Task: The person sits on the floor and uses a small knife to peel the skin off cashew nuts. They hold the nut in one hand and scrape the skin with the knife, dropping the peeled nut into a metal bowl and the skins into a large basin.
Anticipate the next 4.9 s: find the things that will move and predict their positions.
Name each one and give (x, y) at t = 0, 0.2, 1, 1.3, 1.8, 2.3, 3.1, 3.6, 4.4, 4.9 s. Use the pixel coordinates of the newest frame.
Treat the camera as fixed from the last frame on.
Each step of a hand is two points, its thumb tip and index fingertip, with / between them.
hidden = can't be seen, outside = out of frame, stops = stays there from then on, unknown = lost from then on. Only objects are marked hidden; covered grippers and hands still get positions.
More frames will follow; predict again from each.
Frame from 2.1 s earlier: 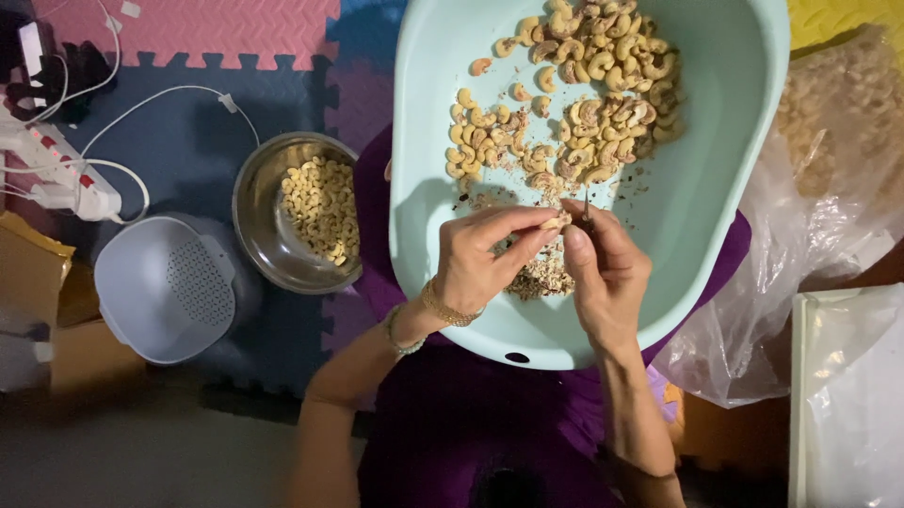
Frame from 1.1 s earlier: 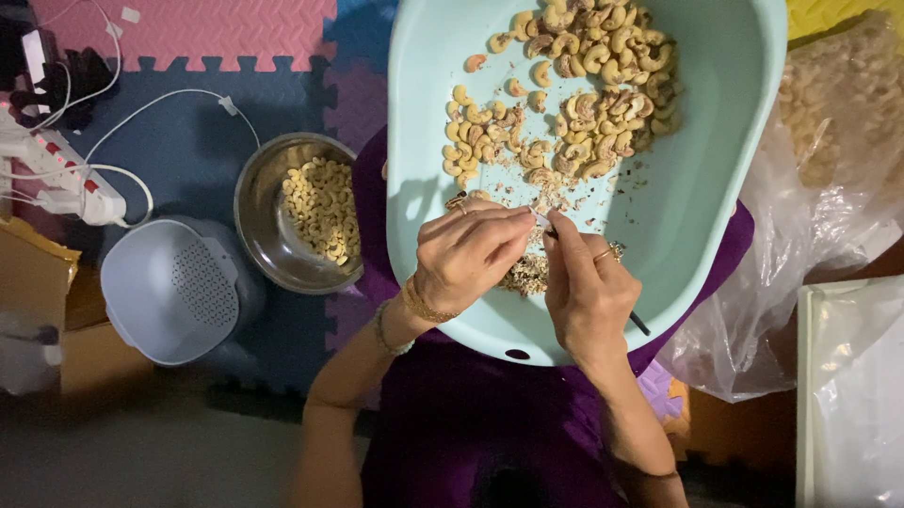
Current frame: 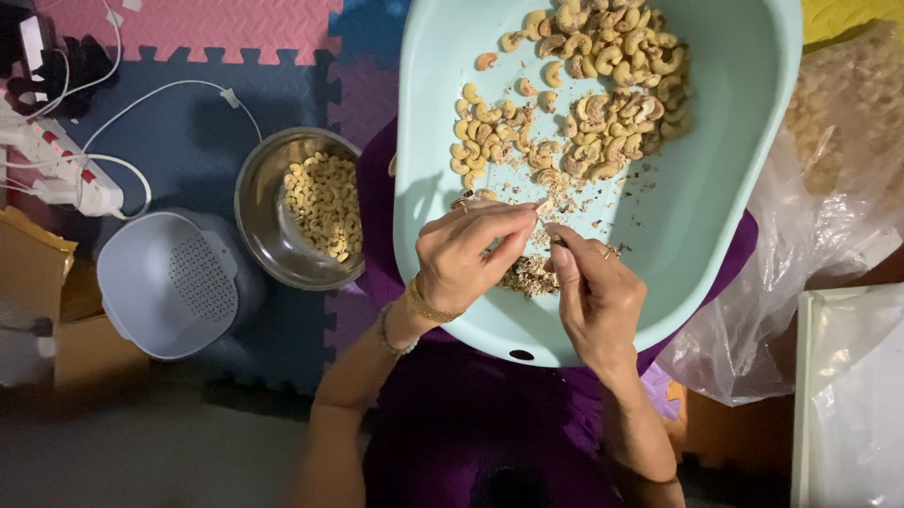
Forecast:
small black-handled knife: (554, 237) (560, 231) (566, 226) (566, 228) (574, 221) (560, 230) (568, 224) (568, 222) (587, 216) (581, 228)
left hand: (527, 221)/(535, 214) (529, 224)/(537, 215) (530, 225)/(543, 222) (533, 224)/(545, 221) (529, 221)/(537, 211) (537, 221)/(546, 216) (539, 221)/(547, 217) (540, 220)/(551, 218) (536, 217)/(545, 192) (543, 225)/(553, 205)
right hand: (559, 248)/(547, 228) (573, 241)/(553, 222) (579, 239)/(553, 224) (575, 238)/(547, 228) (582, 235)/(556, 222) (560, 238)/(553, 220) (579, 236)/(560, 220) (578, 233)/(561, 220) (593, 229)/(576, 209) (559, 239)/(559, 221)

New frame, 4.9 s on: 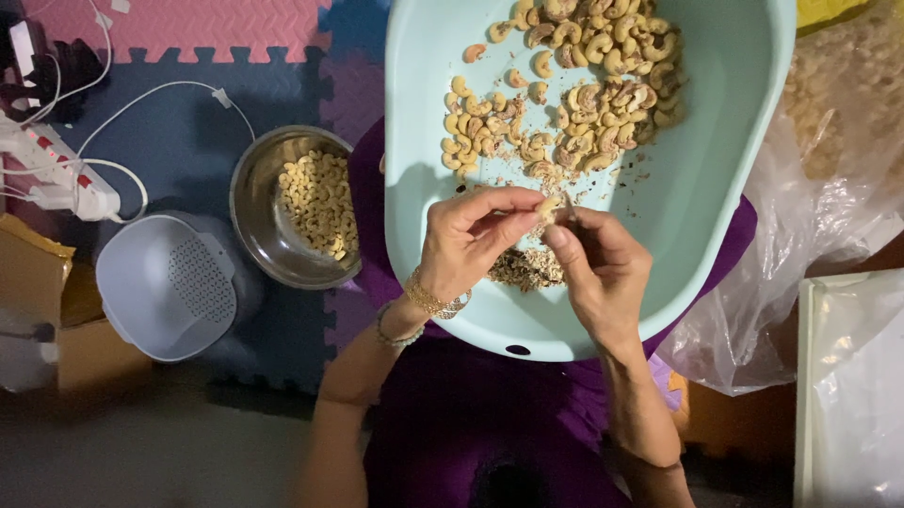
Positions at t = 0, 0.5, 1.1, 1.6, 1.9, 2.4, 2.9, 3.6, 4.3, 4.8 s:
small black-handled knife: (573, 220) (558, 229) (562, 230) (555, 234) (560, 230) (557, 238) (584, 235) (594, 249) (557, 251) (557, 241)
cashew nut: (545, 209) (540, 196) (550, 207) (545, 199) (551, 211) (549, 211) (546, 210) (548, 230) (537, 229) (537, 219)
left hand: (533, 219)/(543, 198) (519, 211)/(531, 192) (528, 228)/(535, 203) (524, 218)/(528, 196) (530, 231)/(534, 208) (528, 229)/(530, 204) (526, 225)/(532, 200) (539, 247)/(551, 217) (525, 246)/(540, 210) (520, 245)/(536, 214)
right hand: (551, 232)/(551, 214) (560, 237)/(553, 215) (568, 234)/(561, 217) (560, 242)/(556, 222) (563, 237)/(559, 218) (562, 241)/(555, 221) (586, 232)/(570, 217) (552, 247)/(558, 227) (558, 261)/(548, 235) (563, 243)/(558, 223)

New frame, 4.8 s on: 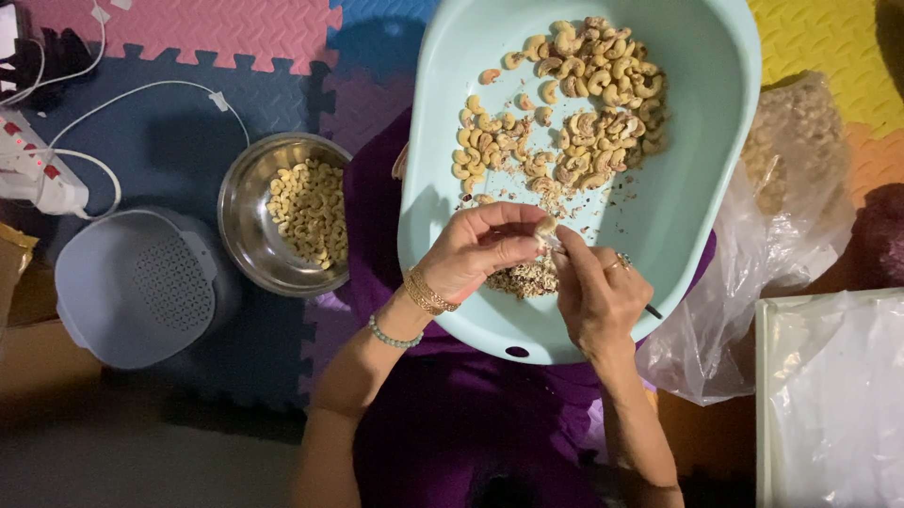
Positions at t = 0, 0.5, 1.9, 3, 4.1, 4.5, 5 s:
small black-handled knife: (559, 250) (666, 259) (664, 250) (673, 254) (657, 273) (605, 296) (578, 276)
cashew nut: (545, 227) (327, 184) hidden hidden hidden hidden hidden
cashew nut: hidden hidden hidden hidden (600, 147) (570, 215) (560, 275)
pile of unpeeled cashews: (588, 107) (588, 107) (606, 123) (627, 86) (610, 154) stops
left hand: (530, 250)/(544, 223) (343, 194)/(307, 160) (597, 73)/(645, 53) (626, 183)/(624, 129) (596, 157)/(605, 150) (567, 225)/(584, 205) (553, 283)/(575, 253)
right hand: (564, 253)/(561, 234) (693, 239)/(671, 221) (696, 225)/(671, 210) (708, 232)/(679, 218) (708, 249)/(688, 225) (627, 263)/(615, 235) (577, 284)/(572, 257)

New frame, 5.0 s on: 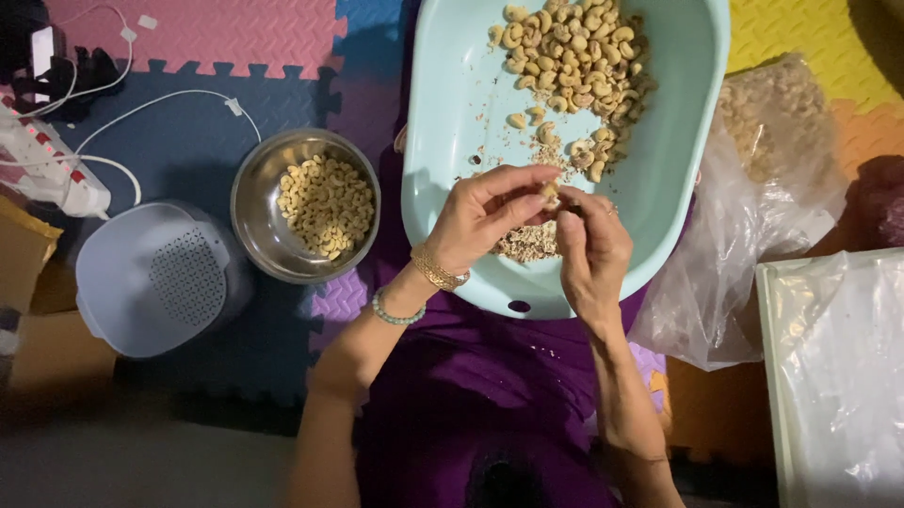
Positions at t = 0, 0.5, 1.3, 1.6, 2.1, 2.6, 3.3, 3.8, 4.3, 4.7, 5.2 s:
small black-handled knife: (568, 206) (567, 216) (568, 220) (567, 221) (566, 221) (569, 211) (569, 223) (566, 216) (576, 211) (568, 218) (587, 198)
cashew nut: (549, 193) (553, 182) (553, 192) (552, 196) (550, 194) (552, 190) (553, 195) (553, 194) (548, 192) (551, 194) (556, 215)
left hand: (544, 202)/(562, 171) (544, 203)/(563, 167) (541, 212)/(562, 181) (541, 217)/(560, 188) (540, 217)/(556, 188) (548, 211)/(561, 177) (544, 214)/(555, 189) (545, 214)/(555, 193) (542, 208)/(551, 187) (541, 205)/(554, 190) (542, 222)/(553, 209)
right hand: (567, 212)/(561, 189) (567, 223)/(560, 203) (568, 225)/(559, 211) (573, 227)/(565, 210) (573, 226)/(567, 210) (570, 217)/(567, 197) (573, 226)/(566, 209) (570, 222)/(565, 204) (577, 217)/(568, 201) (566, 225)/(564, 206) (593, 210)/(586, 193)

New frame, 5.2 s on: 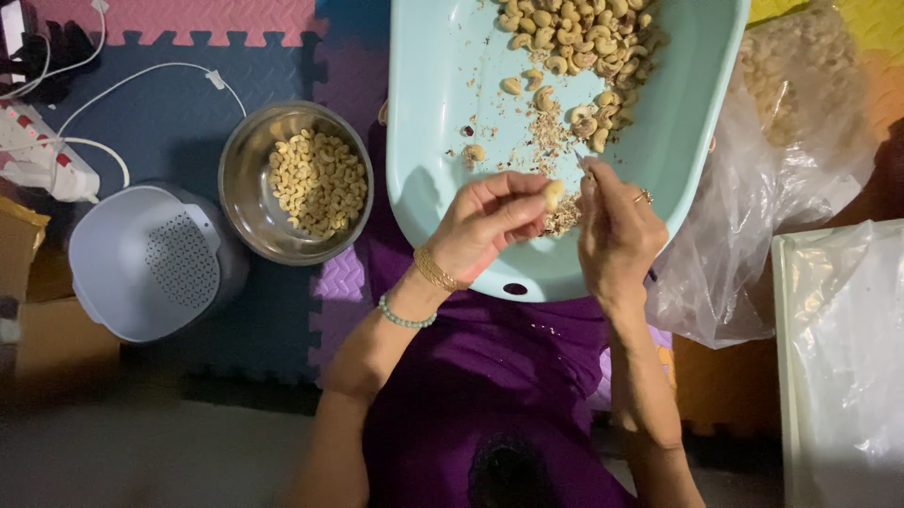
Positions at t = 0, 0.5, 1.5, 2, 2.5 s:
small black-handled knife: (588, 172) (565, 206) (569, 210) (566, 218) (562, 215)
right hand: (595, 185)/(586, 167) (560, 212)/(554, 195) (574, 213)/(573, 194) (567, 223)/(557, 202) (568, 219)/(564, 205)

